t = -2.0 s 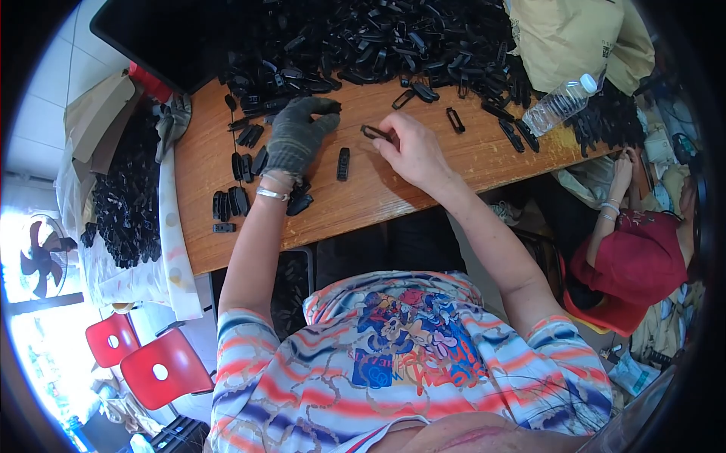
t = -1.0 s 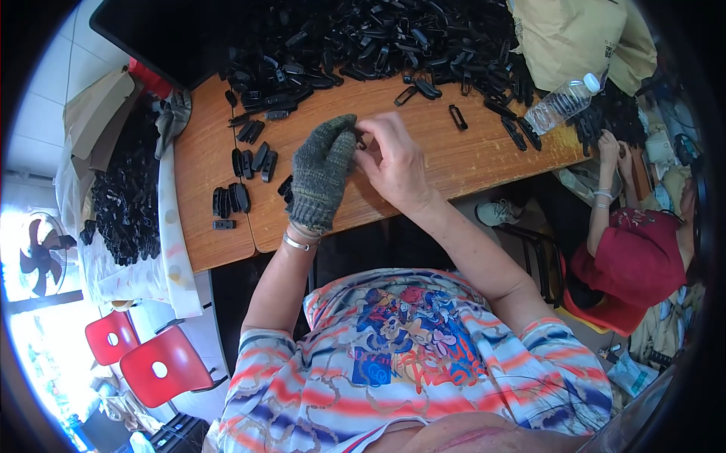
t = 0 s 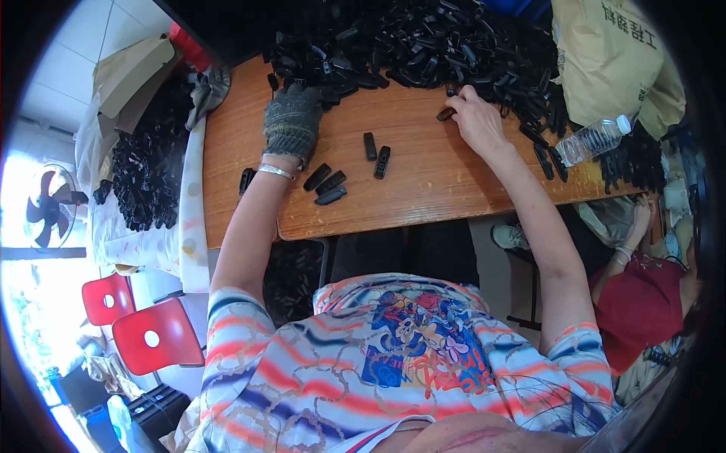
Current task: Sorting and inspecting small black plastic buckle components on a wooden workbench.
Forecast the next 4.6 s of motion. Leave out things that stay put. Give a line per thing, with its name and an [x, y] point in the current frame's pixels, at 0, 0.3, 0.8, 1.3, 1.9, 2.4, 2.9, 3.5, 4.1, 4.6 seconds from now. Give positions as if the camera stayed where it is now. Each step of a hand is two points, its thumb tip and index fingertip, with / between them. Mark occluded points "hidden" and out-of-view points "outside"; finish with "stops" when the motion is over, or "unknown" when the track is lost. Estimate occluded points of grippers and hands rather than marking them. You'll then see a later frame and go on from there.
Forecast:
black plastic buckle frame: [447, 113] [437, 117] [390, 124] [396, 119] [389, 126] [391, 158] [369, 183] hidden hidden hidden
black plastic buckle insert: hidden hidden [329, 100] [380, 108] [376, 121] hidden hidden hidden hidden hidden
assembled black buckle: [370, 146] [370, 146] [370, 146] [370, 146] [370, 146] [370, 146] [370, 146] [370, 146] [297, 162] hidden
bunch of assembled black buckles: [324, 183] [324, 183] [324, 183] [324, 183] [324, 183] [324, 183] [324, 183] [324, 183] [312, 170] [276, 232]
left hand: [317, 106]/[314, 97] [323, 110]/[321, 101] [334, 109]/[328, 89] [375, 134]/[376, 108] [370, 133]/[369, 108] [389, 149]/[387, 130] [369, 171]/[371, 156] [289, 166]/[280, 159] [304, 180]/[294, 138] [277, 235]/[255, 205]
right hand: [455, 114]/[450, 102] [440, 123]/[448, 113] [395, 135]/[403, 123] [379, 122]/[383, 110] [383, 138]/[389, 124] [390, 161]/[391, 144] [361, 185]/[358, 153] [368, 185]/[376, 138] [313, 202]/[308, 141] [279, 251]/[259, 204]

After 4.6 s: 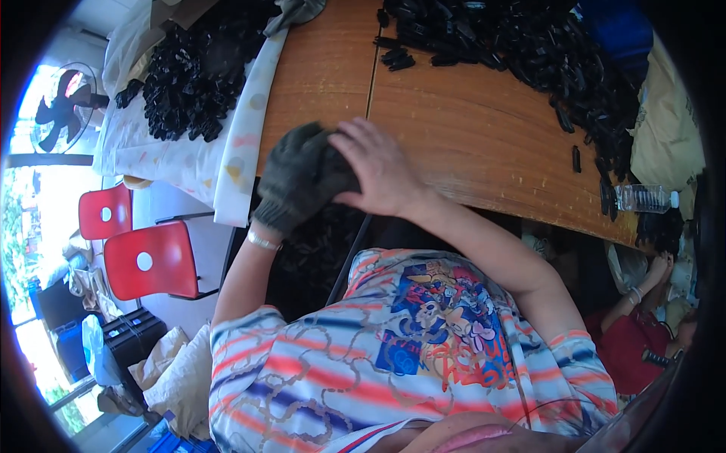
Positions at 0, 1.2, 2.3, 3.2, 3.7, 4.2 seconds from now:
black plastic buckle frame: [576, 160] hidden [565, 146] [532, 140] hidden hidden
left hand: [344, 175]/[329, 135] [400, 62]/[383, 28] [414, 67]/[409, 40] [410, 66]/[410, 45] [408, 66]/[409, 45] unknown
right hand: [338, 193]/[334, 135] [547, 137]/[559, 128] [556, 147]/[569, 136] [552, 98]/[575, 94] [602, 150]/[606, 147] [566, 119]/[568, 110]

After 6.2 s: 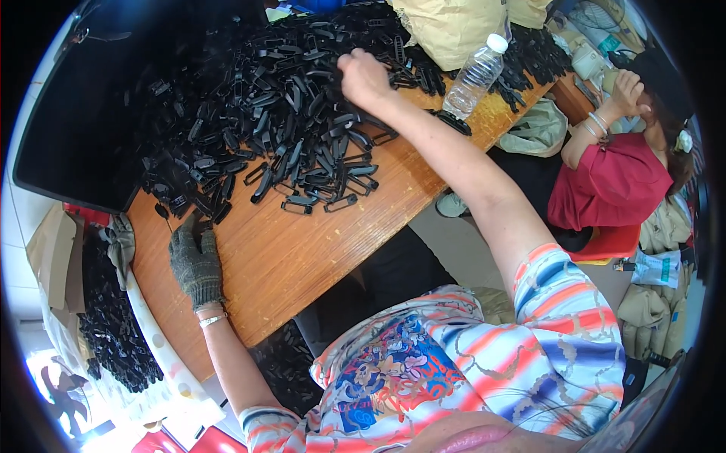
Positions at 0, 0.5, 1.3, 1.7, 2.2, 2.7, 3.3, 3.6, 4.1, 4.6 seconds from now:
right hand: [349, 73]/[343, 68] [375, 69]/[374, 63] [393, 59]/[392, 56] [395, 60]/[397, 59] [410, 81]/[404, 74] [395, 97]/[389, 85] [368, 130]/[350, 103] [428, 130]/[418, 120] [398, 99]/[388, 92] [367, 198]/[359, 176]

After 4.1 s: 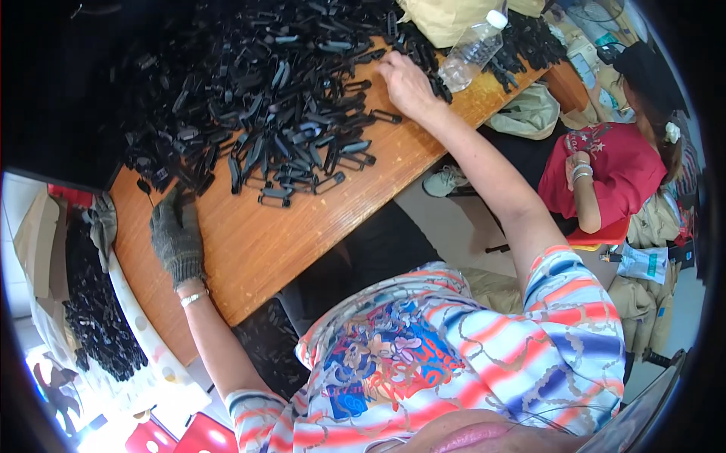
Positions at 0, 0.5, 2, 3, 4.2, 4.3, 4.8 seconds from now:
black plastic buckle frame: hidden hidden [280, 209] [254, 203] [265, 275] [253, 286] hidden
black plastic buckle insert: hidden hidden [222, 231] [230, 210] hidden hidden hidden
left hand: [185, 204]/[176, 191] [190, 207]/[178, 191] [225, 238]/[214, 236] [238, 230]/[234, 214] [241, 264]/[255, 263] [236, 288]/[246, 287] [229, 209]/[225, 197]
right hand: [388, 74]/[378, 67] [354, 169]/[346, 146] [291, 211]/[282, 200] [262, 215]/[253, 202] [259, 289]/[249, 261] [264, 294]/[251, 269] [280, 172]/[278, 164]

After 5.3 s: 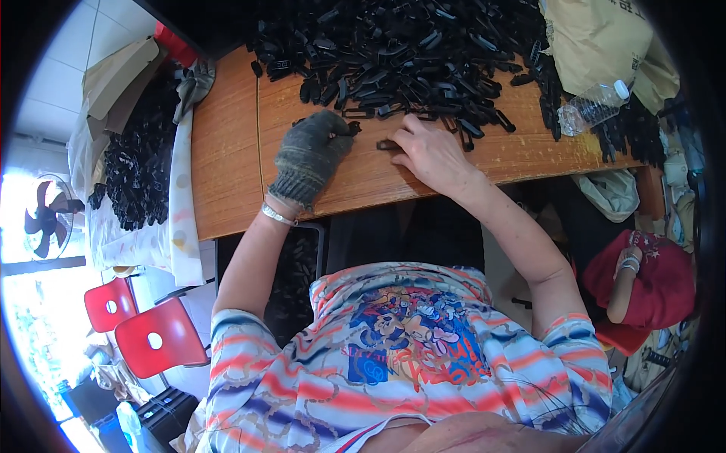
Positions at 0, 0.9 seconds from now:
black plastic buckle frame: [388, 145] [369, 140]
right hand: [395, 151]/[400, 142] [366, 152]/[369, 137]

